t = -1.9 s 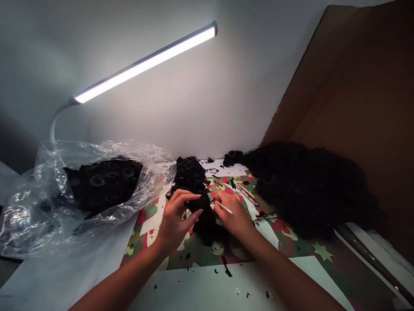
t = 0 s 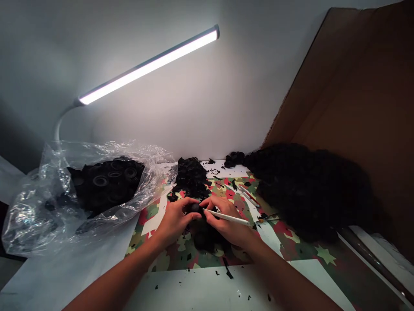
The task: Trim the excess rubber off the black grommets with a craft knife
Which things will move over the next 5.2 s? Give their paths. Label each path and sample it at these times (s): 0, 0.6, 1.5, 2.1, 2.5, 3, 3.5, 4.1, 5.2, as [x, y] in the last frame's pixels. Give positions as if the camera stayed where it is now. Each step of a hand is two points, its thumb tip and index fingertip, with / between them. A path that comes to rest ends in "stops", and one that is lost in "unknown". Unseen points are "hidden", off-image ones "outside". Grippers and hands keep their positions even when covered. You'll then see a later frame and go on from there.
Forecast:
white craft knife: [226, 217] [201, 223] [199, 220] [215, 208] [227, 200] [230, 197] [244, 200] [232, 227] [240, 212]
black rubber grommet: [193, 208] [195, 210] [195, 209] [185, 198] [194, 200] [201, 205] [199, 213] [195, 212] [195, 205]
black rubber grommet sheet: [203, 222] [207, 230] [203, 230] [215, 212] [225, 196] stops
left hand: [200, 214]/[201, 206] [196, 214]/[203, 210] [197, 212]/[202, 209] [188, 200]/[190, 192] [197, 204]/[196, 193] [199, 208]/[199, 200] [199, 212]/[198, 211] [198, 214]/[193, 218] [196, 205]/[197, 205]
right hand: [207, 211]/[210, 217] [203, 210]/[199, 210] [204, 204]/[205, 214] [219, 191]/[217, 199] [216, 193]/[212, 202] [207, 200]/[208, 215] [233, 190]/[212, 200] [203, 216]/[205, 224] [216, 193]/[211, 197]

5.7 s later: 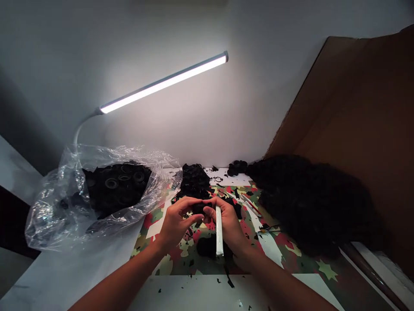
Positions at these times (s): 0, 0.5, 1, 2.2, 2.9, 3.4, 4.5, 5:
white craft knife: [219, 231] [215, 228] [208, 227] [210, 224] [217, 224] [229, 237] [247, 224] [243, 231]
black rubber grommet: [199, 207] [197, 207] [199, 212] [199, 217] [188, 201] [201, 212] [199, 208] [203, 210]
left hand: [203, 214]/[203, 203] [199, 210]/[201, 205] [202, 217]/[207, 214] [203, 213]/[200, 215] [188, 199]/[188, 195] [202, 214]/[202, 207] [196, 205]/[204, 198] [199, 209]/[203, 201]
right hand: [203, 206]/[203, 207] [203, 207]/[201, 200] [207, 214]/[202, 215] [210, 214]/[205, 218] [211, 206]/[210, 210] [206, 209]/[206, 220] [232, 198]/[213, 195] [221, 205]/[209, 201]

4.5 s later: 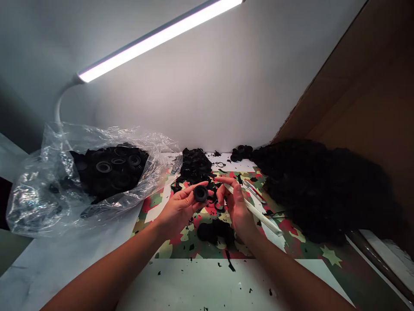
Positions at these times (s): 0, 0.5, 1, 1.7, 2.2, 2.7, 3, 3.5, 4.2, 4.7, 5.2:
white craft knife: [256, 213] [251, 220] [234, 168] [235, 200] [221, 216] [252, 201] [238, 211] [231, 224] [240, 197] [238, 224] [235, 231]
black rubber grommet sheet: [234, 192] [234, 192] [234, 192] [227, 209] [213, 218] [211, 216] [206, 220] [204, 223] [210, 216] [208, 219] [204, 224]
left hand: [197, 192]/[206, 183] [201, 195]/[205, 187] [196, 192]/[200, 193] [200, 194]/[202, 195] [204, 198]/[208, 189] [204, 198]/[202, 186] [207, 204]/[199, 182] [204, 206]/[201, 183] [205, 203]/[200, 184] [206, 206]/[201, 184] [203, 207]/[202, 185]
right hand: [238, 184]/[216, 181] [226, 192]/[211, 187] [217, 148]/[211, 155] [221, 191]/[230, 191] [214, 203]/[221, 205] [232, 184]/[218, 185] [213, 201]/[212, 201] [210, 208]/[204, 208] [223, 190]/[225, 197] [212, 209]/[210, 211] [211, 210]/[206, 212]

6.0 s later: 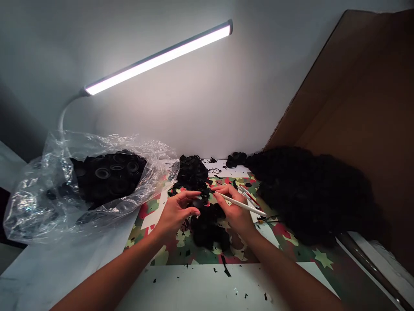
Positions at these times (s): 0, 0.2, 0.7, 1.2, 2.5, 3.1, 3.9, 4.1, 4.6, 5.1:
white craft knife: [241, 205] [236, 214] [214, 228] [216, 234] [214, 238] [213, 256] [233, 231] [236, 230] [215, 232] [221, 237]
black rubber grommet sheet: [207, 215] [210, 215] [207, 223] [206, 225] [206, 228] [206, 237] [214, 229] stops
black rubber grommet: [197, 204] [199, 204] [198, 209] [197, 211] [198, 214] [184, 201] [200, 205] [201, 204] [200, 201] [198, 205]
left hand: [201, 211]/[201, 194] [203, 211]/[203, 198] [199, 213]/[204, 204] [196, 213]/[202, 212] [205, 206]/[199, 215] [189, 191]/[187, 198] [203, 209]/[200, 200] [198, 203]/[198, 197] [203, 208]/[203, 198] [205, 216]/[202, 200]
right hand: [217, 193]/[216, 197] [224, 189]/[215, 188] [203, 212]/[206, 213] [207, 213]/[203, 216] [204, 214]/[209, 225] [202, 221]/[206, 231] [206, 204]/[208, 216] [207, 202]/[210, 216] [204, 210]/[201, 207] [201, 208]/[205, 218]

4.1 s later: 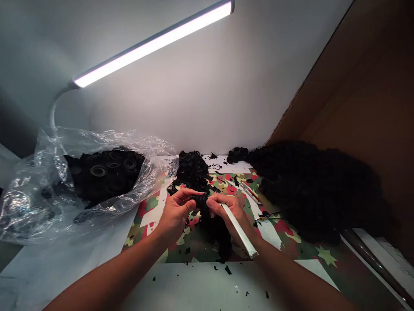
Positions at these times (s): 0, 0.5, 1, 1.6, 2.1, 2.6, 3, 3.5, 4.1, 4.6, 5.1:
white craft knife: [238, 229] [216, 231] [222, 235] [217, 225] [213, 223] [234, 197] [242, 219] [236, 223] [237, 212] [230, 221] [237, 215]
black rubber grommet: [201, 202] [200, 199] [198, 203] [200, 204] [203, 211] [197, 206] [198, 206] [198, 207] [199, 206] [200, 208] [198, 209]
left hand: [198, 201]/[198, 195] [203, 206]/[203, 195] [205, 214]/[202, 197] [203, 209]/[199, 205] [207, 212]/[206, 210] [203, 207]/[199, 205] [202, 208]/[200, 206] [203, 209]/[198, 207] [203, 206]/[198, 207] [205, 211]/[198, 210] [204, 212]/[197, 210]
right hand: [208, 200]/[211, 214] [204, 208]/[201, 205] [201, 206]/[205, 216] [204, 205]/[207, 204] [211, 205]/[213, 210] [222, 183]/[217, 188] [210, 203]/[209, 202] [206, 211]/[206, 215] [207, 202]/[204, 207] [211, 200]/[206, 204] [207, 210]/[207, 216]

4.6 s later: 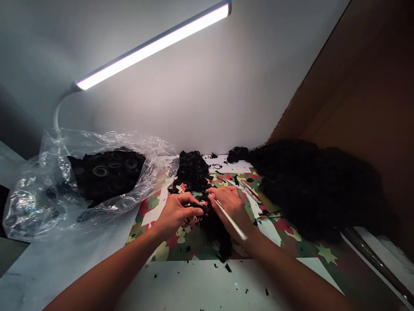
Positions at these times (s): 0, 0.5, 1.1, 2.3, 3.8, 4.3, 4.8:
white craft knife: [230, 219] [236, 214] [234, 212] [237, 203] [230, 230] [222, 241] [246, 203]
left hand: [204, 209]/[198, 209] [204, 211]/[197, 209] [205, 215]/[199, 213] [206, 214]/[200, 210] [202, 210]/[197, 207] [200, 210]/[196, 208] [200, 204]/[202, 196]
right hand: [211, 199]/[206, 203] [206, 208]/[207, 214] [210, 199]/[208, 203] [215, 192]/[217, 197] [206, 212]/[199, 213] [205, 212]/[200, 219] [215, 192]/[217, 200]

